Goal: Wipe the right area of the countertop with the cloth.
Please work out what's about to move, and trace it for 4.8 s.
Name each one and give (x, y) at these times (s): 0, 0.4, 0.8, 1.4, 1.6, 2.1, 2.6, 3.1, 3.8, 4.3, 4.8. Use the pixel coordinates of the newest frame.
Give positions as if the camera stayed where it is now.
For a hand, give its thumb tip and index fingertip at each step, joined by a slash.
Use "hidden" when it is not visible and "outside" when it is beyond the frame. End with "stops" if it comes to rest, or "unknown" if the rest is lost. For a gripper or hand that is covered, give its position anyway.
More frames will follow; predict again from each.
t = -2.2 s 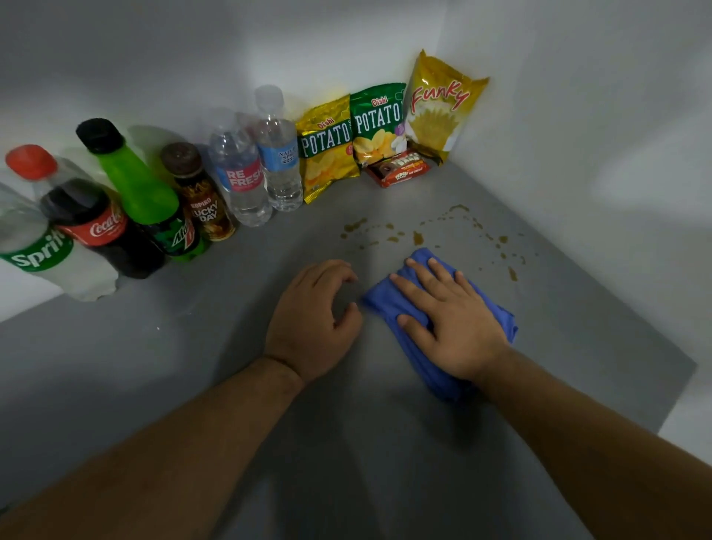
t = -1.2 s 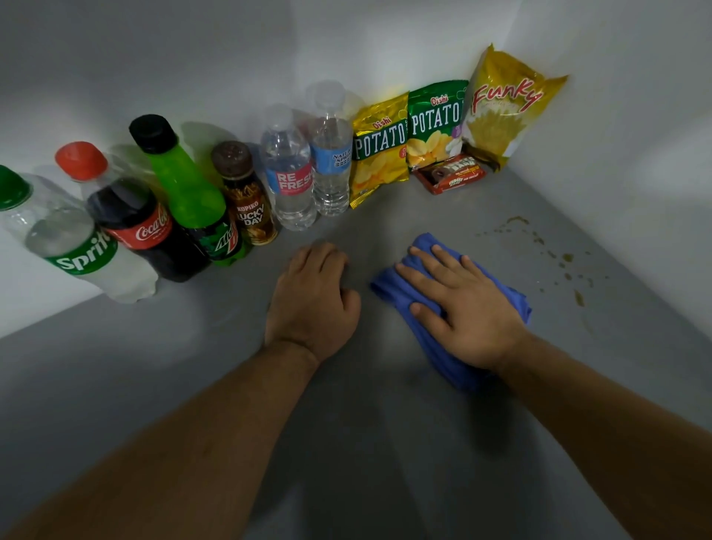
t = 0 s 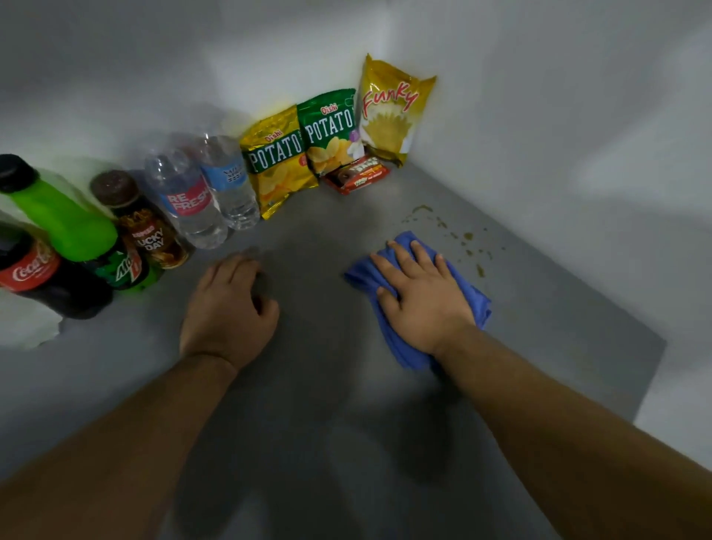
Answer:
blue cloth: (418, 301) (506, 354) (506, 346) (513, 300) (491, 262) (472, 244) (456, 231) (439, 239) (364, 257) (218, 349) (124, 468)
left hand: (267, 301)/(258, 273) (305, 302)/(291, 275) (393, 287)/(375, 260) (397, 284)/(374, 252) (397, 282)/(374, 251) (398, 282)/(375, 251) (400, 282)/(375, 250) (395, 287)/(373, 260) (129, 409)/(132, 385) outside/(2, 418) outside/(11, 424)
right hand: (383, 286)/(377, 252) (463, 344)/(461, 297) (463, 341)/(455, 295) (471, 306)/(460, 260) (448, 260)/(449, 219) (433, 243)/(429, 207) (424, 232)/(411, 201) (406, 232)/(397, 206) (325, 250)/(325, 218) (158, 353)/(156, 310) (40, 500)/(29, 441)

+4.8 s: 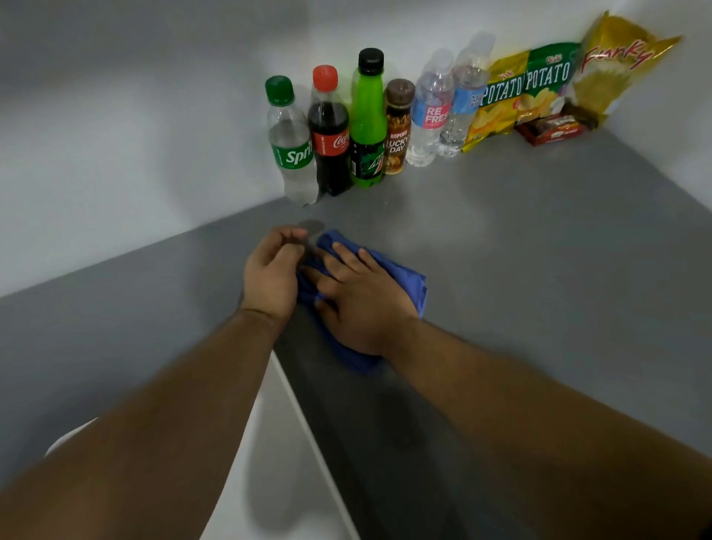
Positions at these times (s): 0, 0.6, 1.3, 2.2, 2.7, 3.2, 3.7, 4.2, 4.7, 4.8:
blue cloth: (362, 298) (403, 310) (485, 493) (510, 515) (635, 484) outside outside outside (700, 236) (679, 218)
left hand: (296, 251)/(309, 244) (320, 253)/(328, 240) (379, 301)/(361, 279) (412, 354)/(390, 325) (500, 360)/(479, 328) (603, 334)/(577, 308) (601, 335)/(577, 308) (592, 285)/(568, 262) (546, 250)/(518, 226) (546, 250)/(519, 225)
right hand: (317, 298)/(306, 262) (364, 299)/(359, 261) (433, 484)/(417, 426) (462, 502)/(452, 439) (595, 454)/(578, 402) (711, 378)/(683, 339) outside outside (669, 217)/(659, 192) (648, 199)/(639, 175)

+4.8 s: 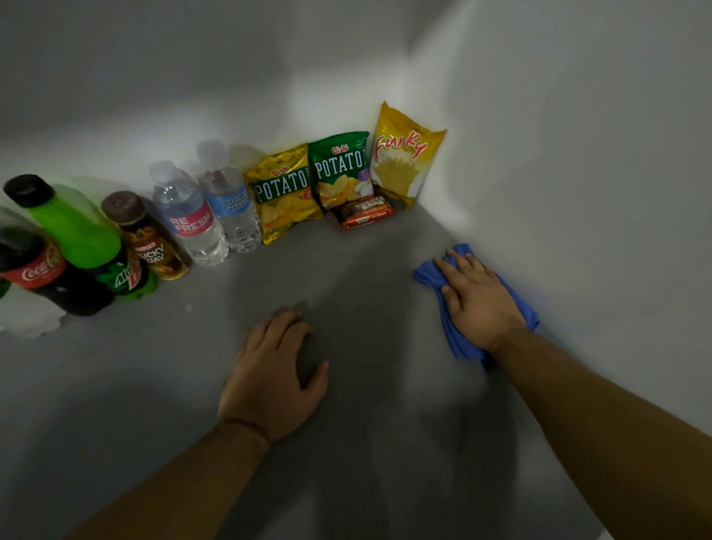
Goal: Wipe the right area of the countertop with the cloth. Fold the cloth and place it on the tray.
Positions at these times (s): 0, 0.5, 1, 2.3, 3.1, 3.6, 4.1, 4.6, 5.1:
blue cloth: (476, 303) (432, 256) (370, 284) outside outside outside outside hidden hidden
left hand: (324, 364)/(306, 330) (323, 362)/(307, 332) (243, 351)/(250, 323) outside outside outside outside unknown
right hand: (446, 285)/(441, 258) (402, 241)/(404, 218) (336, 270)/(339, 243) outside outside outside outside unknown

